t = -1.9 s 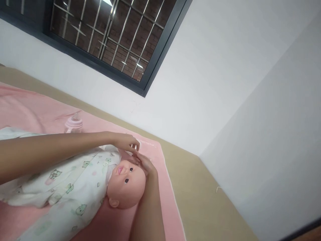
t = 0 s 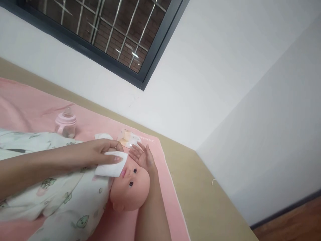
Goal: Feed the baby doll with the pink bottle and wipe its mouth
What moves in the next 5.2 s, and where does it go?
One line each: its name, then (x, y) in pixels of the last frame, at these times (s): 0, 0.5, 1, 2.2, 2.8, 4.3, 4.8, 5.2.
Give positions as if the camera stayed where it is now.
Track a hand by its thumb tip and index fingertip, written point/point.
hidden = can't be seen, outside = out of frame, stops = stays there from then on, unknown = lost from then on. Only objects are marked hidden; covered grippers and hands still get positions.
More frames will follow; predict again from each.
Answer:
white wipe: (112, 165) (110, 179) (111, 174) (115, 173) (114, 174) (110, 173) (111, 176) (113, 172)
left hand: (125, 161)/(120, 163) (118, 175)/(116, 180) (117, 172)/(118, 177) (120, 161)/(121, 170) (119, 162)/(123, 171) (112, 167)/(119, 173) (107, 169)/(116, 179) (112, 164)/(118, 174)

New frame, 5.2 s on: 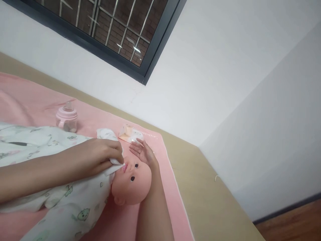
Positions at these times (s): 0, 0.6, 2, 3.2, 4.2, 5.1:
left hand: (112, 158)/(119, 169) (113, 157)/(124, 166) (115, 157)/(127, 166) (106, 166)/(118, 176) (113, 158)/(121, 168) (116, 158)/(124, 165)

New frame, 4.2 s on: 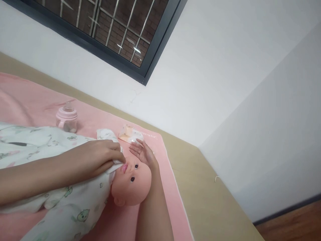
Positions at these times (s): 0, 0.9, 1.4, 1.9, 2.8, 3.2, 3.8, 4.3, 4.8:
white wipe: (115, 167) (115, 167) (115, 169) (116, 171) (117, 173) (118, 172) (116, 167) (116, 167) (110, 160)
left hand: (113, 158)/(121, 168) (115, 158)/(124, 166) (113, 160)/(123, 169) (115, 161)/(124, 171) (116, 163)/(126, 172) (116, 161)/(129, 169) (115, 157)/(123, 165) (116, 158)/(123, 165) (116, 149)/(118, 153)
right hand: (142, 140)/(137, 140) (142, 140)/(137, 140) (142, 140)/(136, 140) (143, 140)/(137, 140) (142, 140)/(137, 140) (142, 140)/(137, 140) (142, 140)/(137, 140) (142, 140)/(137, 140) (150, 136)/(145, 138)

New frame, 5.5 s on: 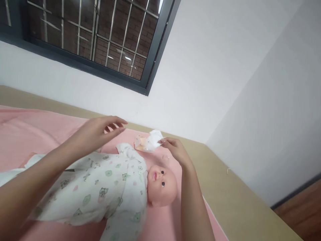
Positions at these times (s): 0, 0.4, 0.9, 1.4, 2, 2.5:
white wipe: (155, 139) (159, 162) stops
pink baby bottle: (94, 141) (94, 141) (94, 141) (97, 140) (118, 131) (129, 149)
clear bottle cap: (166, 159) (166, 159) (166, 159) (167, 158) (175, 131) (148, 138)
left hand: (127, 129)/(127, 128) (104, 116)/(98, 110) (89, 139)/(92, 123) (98, 143)/(100, 138) (119, 138)/(124, 123) (132, 156)/(140, 130)
right hand: (162, 141)/(158, 144) (163, 161)/(163, 165) (173, 153)/(173, 156) (166, 161)/(167, 153) (175, 133)/(178, 125) (140, 146)/(146, 127)

